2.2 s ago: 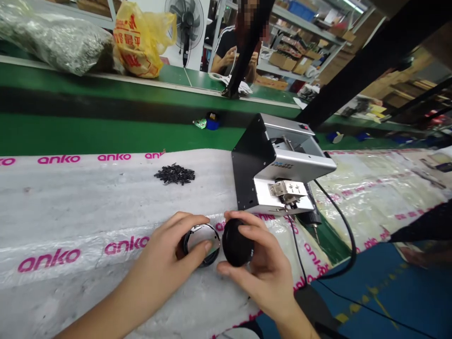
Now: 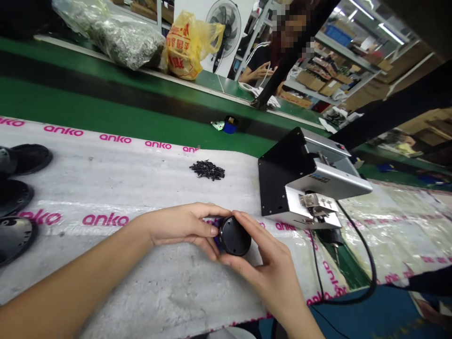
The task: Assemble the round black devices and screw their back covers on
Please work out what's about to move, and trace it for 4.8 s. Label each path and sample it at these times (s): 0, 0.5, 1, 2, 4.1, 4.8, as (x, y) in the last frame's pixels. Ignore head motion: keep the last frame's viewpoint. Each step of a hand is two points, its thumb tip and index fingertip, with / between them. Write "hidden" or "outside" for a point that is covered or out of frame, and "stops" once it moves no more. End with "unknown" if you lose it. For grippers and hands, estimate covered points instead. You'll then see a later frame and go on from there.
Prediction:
round blue and black device housing: (220, 234) (218, 232) (224, 232) (225, 230) (224, 242) (232, 243)
black electric screwdriver: (331, 236) (331, 236) (331, 236) outside (269, 138) outside
left hand: (227, 235)/(243, 219) (222, 237)/(240, 218) (243, 230)/(234, 219) (246, 229)/(227, 215) (240, 232)/(230, 223) (246, 262)/(238, 219)
right hand: (224, 255)/(235, 213) (224, 250)/(233, 216) (293, 246)/(291, 215) outside (373, 192)/(281, 173) unknown

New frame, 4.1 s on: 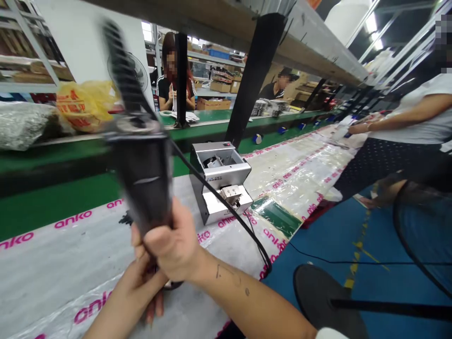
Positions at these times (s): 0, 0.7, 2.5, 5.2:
round black back cover: hidden (180, 271) (177, 271) (155, 278)
round blue and black device housing: (169, 281) (177, 276) (175, 277) (154, 283)
black electric screwdriver: (145, 184) (284, 161) (210, 179) (230, 215)
left hand: (176, 263)/(178, 254) (194, 286)/(181, 246) (190, 279)/(184, 255) (187, 299)/(182, 244)
right hand: (139, 234)/(141, 218) (297, 178)/(243, 171) (219, 216)/(189, 203) (198, 291)/(175, 229)

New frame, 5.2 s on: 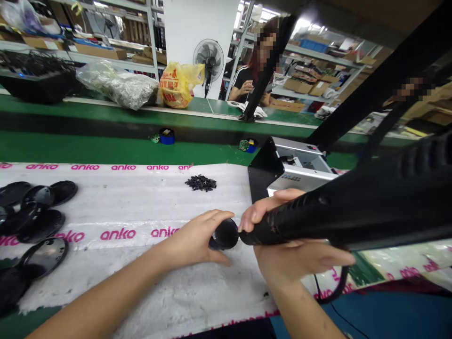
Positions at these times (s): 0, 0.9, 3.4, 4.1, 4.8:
round black back cover: (225, 234) (258, 217) (209, 124) stops
round blue and black device housing: (220, 237) (248, 226) (203, 135) stops
black electric screwdriver: (346, 212) (336, 182) (336, 174) hidden hidden
round blue and black device housing: (251, 146) (251, 146) (251, 146) (239, 243) (239, 231)
green circuit board with grey back: (244, 145) (244, 145) (244, 145) (217, 229) (217, 212)
left hand: (234, 267)/(239, 221) (225, 245)/(223, 207) (208, 189)/(211, 192) (212, 195)/(211, 189) (219, 202)/(219, 199)
right hand: (366, 255)/(280, 198) (354, 179)/(344, 176) (342, 176)/(341, 164) (239, 225)/(222, 219) (235, 205)/(227, 206)

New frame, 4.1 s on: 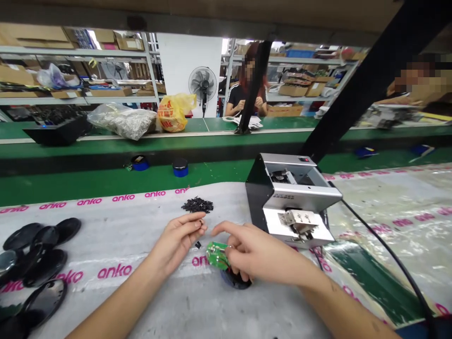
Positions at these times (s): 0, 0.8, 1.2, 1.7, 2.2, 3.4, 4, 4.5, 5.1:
round blue and black device housing: (237, 276) (220, 257) stops
green circuit board with grey back: (218, 255) (218, 234) (214, 254) (219, 251) (220, 234) (195, 244) (204, 254) (199, 249) (201, 254)
left hand: (204, 223)/(204, 215) (210, 230)/(212, 226) (217, 246)/(219, 251) (216, 241)/(215, 241) (211, 242)/(210, 243) (197, 217)/(194, 212) (197, 219)/(197, 216) (200, 223)/(200, 221) (200, 222)/(201, 219)
right hand: (233, 255)/(216, 249) (227, 233)/(219, 233) (230, 249)/(215, 247) (234, 244)/(222, 249) (231, 235)/(231, 242) (200, 246)/(192, 241) (216, 258)/(200, 256) (212, 261)/(199, 258) (191, 263)/(192, 257)

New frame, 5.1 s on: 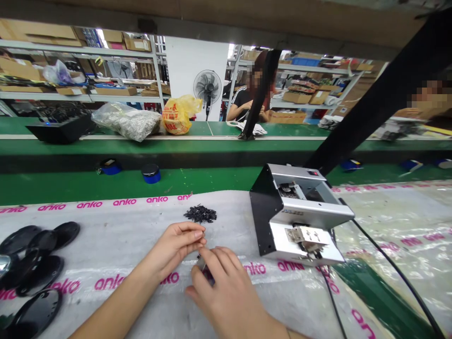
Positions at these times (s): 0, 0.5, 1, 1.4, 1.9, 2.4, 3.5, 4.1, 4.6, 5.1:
round blue and black device housing: (225, 274) (225, 274) (225, 274) (225, 274) (225, 274) (225, 274) (213, 247) (211, 240) (209, 240) (208, 242)
green circuit board with grey back: (203, 266) (210, 248) (208, 247) (208, 245) (208, 245) (208, 244) (228, 243) (226, 238) (222, 242) (215, 238)
left hand: (204, 234)/(204, 231) (203, 234)/(205, 232) (203, 234)/(205, 233) (204, 234)/(205, 232) (200, 231)/(202, 229) (202, 233)/(204, 230) (222, 267)/(218, 227) (214, 251)/(216, 220) (217, 231)/(214, 225) (213, 234)/(215, 226)
right hand: (193, 278)/(195, 272) (216, 268)/(213, 258) (214, 265)/(209, 255) (215, 261)/(206, 253) (215, 259)/(210, 247) (214, 258)/(209, 246) (228, 255)/(224, 232) (223, 249)/(225, 229) (223, 256)/(219, 232) (220, 248)/(209, 232)

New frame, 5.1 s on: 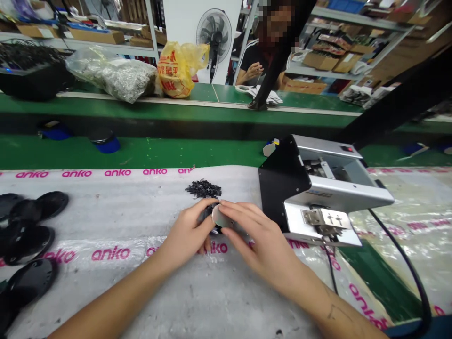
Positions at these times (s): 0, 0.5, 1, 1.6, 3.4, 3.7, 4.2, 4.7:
round blue and black device housing: (212, 219) (216, 219) (217, 223) (213, 222) hidden (231, 262) (238, 264) (241, 265)
green circuit board with grey back: (221, 217) (218, 217) (219, 222) (218, 222) hidden (233, 250) (239, 256) (239, 257)
round black back cover: hidden hidden hidden hidden (152, 303) (268, 308) (277, 270) (318, 292)
left hand: (218, 212)/(220, 202) (215, 209)/(218, 202) (216, 212)/(221, 208) (221, 213)/(222, 210) (212, 217)/(213, 210) (243, 255)/(234, 238) (247, 259)/(237, 246) (250, 261)/(238, 246)
right hand: (227, 227)/(215, 210) (225, 228)/(213, 213) (227, 233)/(214, 218) (224, 231)/(215, 219) outside/(131, 249) (269, 335)/(259, 271) (257, 271)/(287, 262) (328, 314)/(310, 252)

